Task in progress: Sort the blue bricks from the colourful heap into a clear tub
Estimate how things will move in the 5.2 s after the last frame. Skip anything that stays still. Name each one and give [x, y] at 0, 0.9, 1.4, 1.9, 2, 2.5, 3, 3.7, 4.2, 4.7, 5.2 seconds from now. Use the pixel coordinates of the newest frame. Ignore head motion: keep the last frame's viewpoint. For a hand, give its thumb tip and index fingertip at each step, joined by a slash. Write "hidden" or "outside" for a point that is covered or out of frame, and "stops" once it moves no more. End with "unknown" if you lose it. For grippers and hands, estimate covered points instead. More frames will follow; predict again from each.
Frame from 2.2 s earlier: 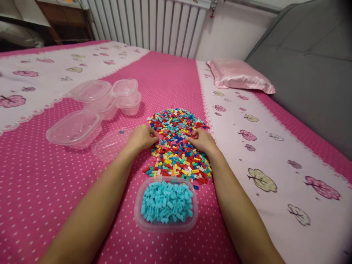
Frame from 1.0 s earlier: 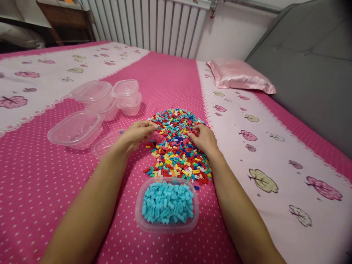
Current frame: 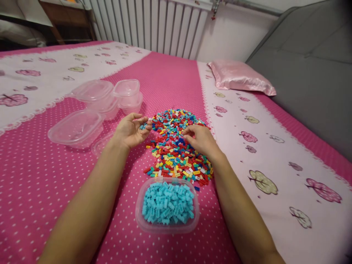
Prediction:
handful of light blue bricks: [144, 127] [158, 132] [164, 135] [152, 128] [150, 129] [150, 129] [156, 131] stops
left hand: [144, 118]/[145, 117] [154, 117]/[167, 122] [159, 118]/[176, 125] [149, 117]/[161, 119] [150, 118]/[160, 119] [150, 119]/[159, 118] [153, 118]/[164, 122] [153, 118]/[164, 120] stops
right hand: [185, 136]/[182, 137] [183, 133]/[179, 132] [179, 125]/[174, 121] [177, 140]/[170, 139] [176, 141]/[169, 141] [177, 144]/[173, 145] [184, 134]/[183, 133] [182, 134]/[177, 132] [181, 151]/[172, 151] [180, 149]/[176, 149] [181, 144]/[177, 139]

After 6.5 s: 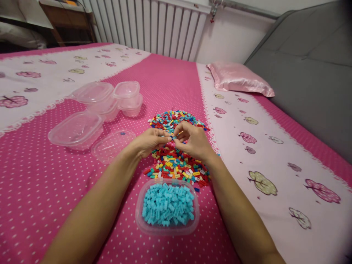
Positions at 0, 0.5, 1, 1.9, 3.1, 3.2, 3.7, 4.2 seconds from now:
handful of light blue bricks: hidden hidden [165, 142] [156, 134] [156, 134] [156, 134] [157, 134] [165, 138]
left hand: [175, 141]/[172, 140] [179, 153]/[179, 150] [169, 128]/[176, 137] [159, 122]/[163, 127] [158, 121]/[163, 126] [158, 122]/[163, 126] [158, 123]/[165, 126] [165, 124]/[176, 128]
right hand: [176, 142]/[176, 138] [184, 130]/[186, 124] [176, 129]/[172, 127] [189, 136]/[186, 136] [186, 139]/[181, 136] [186, 139]/[182, 137] [189, 134]/[186, 135] [184, 123]/[179, 120]

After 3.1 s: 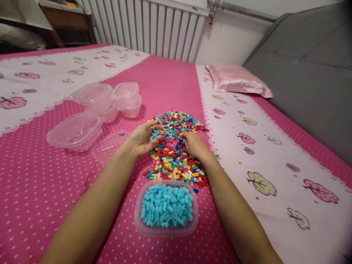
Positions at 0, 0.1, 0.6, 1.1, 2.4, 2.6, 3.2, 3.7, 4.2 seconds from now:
handful of light blue bricks: [155, 135] [155, 135] [156, 135] [164, 139] [163, 139] [161, 138] [156, 135] [156, 135] [165, 139]
left hand: [157, 123]/[162, 127] [157, 123]/[162, 127] [157, 124]/[164, 127] [164, 126]/[175, 129] [163, 125]/[173, 128] [161, 125]/[170, 127] [156, 124]/[162, 124] [157, 124]/[164, 124] [165, 126]/[172, 128]
right hand: [185, 140]/[180, 137] [185, 140]/[181, 138] [188, 135]/[186, 136] [183, 124]/[178, 121] [178, 129]/[174, 127] [179, 129]/[173, 124] [176, 141]/[174, 137] [175, 142]/[173, 142] [176, 130]/[174, 128]

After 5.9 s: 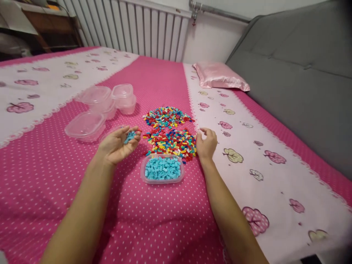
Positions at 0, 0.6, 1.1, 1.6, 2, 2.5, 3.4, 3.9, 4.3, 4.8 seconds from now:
clear tub of light blue bricks: [162, 169] [162, 169] [162, 169] [162, 169] [162, 169] [162, 169] [162, 169] [165, 163] [166, 160] [166, 160]
handful of light blue bricks: [130, 136] [143, 164] [161, 162] hidden hidden hidden hidden hidden hidden hidden
left hand: [130, 129]/[137, 127] [139, 151]/[146, 148] [158, 145]/[168, 149] [169, 139]/[180, 150] [180, 178]/[181, 161] [175, 184]/[169, 168] [165, 187]/[152, 151] [163, 177]/[153, 149] [163, 172]/[152, 146] [147, 171]/[145, 153]
right hand: [200, 133]/[200, 130] [210, 157]/[212, 151] [208, 157]/[210, 151] [208, 156]/[210, 151] [207, 156]/[210, 151] [207, 156]/[210, 151] [206, 156]/[209, 151] [206, 155]/[209, 151] [204, 155]/[209, 147] [181, 166]/[193, 142]

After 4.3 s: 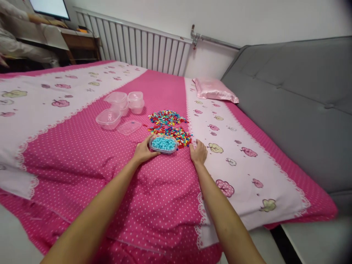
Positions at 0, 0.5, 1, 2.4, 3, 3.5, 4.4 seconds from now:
small bunch of light blue bricks: hidden hidden hidden hidden [161, 115] [152, 120] [151, 120]
left hand: [160, 153]/[154, 135] [149, 150]/[149, 139] [158, 141]/[159, 130] [145, 111]/[149, 110] [152, 114]/[158, 114] [148, 114]/[153, 113] [146, 114]/[151, 112]
right hand: [192, 144]/[196, 140] [174, 151]/[184, 135] [172, 141]/[176, 128] [164, 126]/[161, 126] [162, 116]/[160, 115] [164, 118]/[160, 117] [164, 125]/[163, 125]

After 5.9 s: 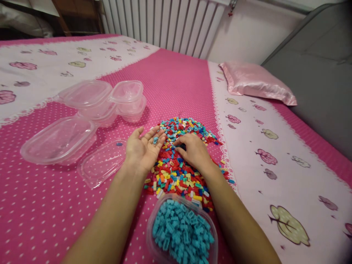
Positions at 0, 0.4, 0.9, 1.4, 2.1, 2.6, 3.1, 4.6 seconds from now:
small bunch of light blue bricks: [156, 140] [156, 141] [169, 147] [156, 139] [154, 139] [158, 141] [171, 146] [159, 141]
left hand: [144, 129]/[156, 126] [146, 130]/[157, 127] [158, 130]/[174, 131] [142, 125]/[158, 125] [139, 126]/[154, 123] [145, 129]/[159, 125] [160, 131]/[175, 131] [146, 129]/[161, 127]
right hand: [176, 148]/[174, 146] [177, 144]/[176, 143] [177, 136]/[173, 134] [176, 143]/[172, 141] [176, 149]/[174, 147] [180, 142]/[177, 140] [180, 136]/[176, 132] [201, 149]/[197, 147]

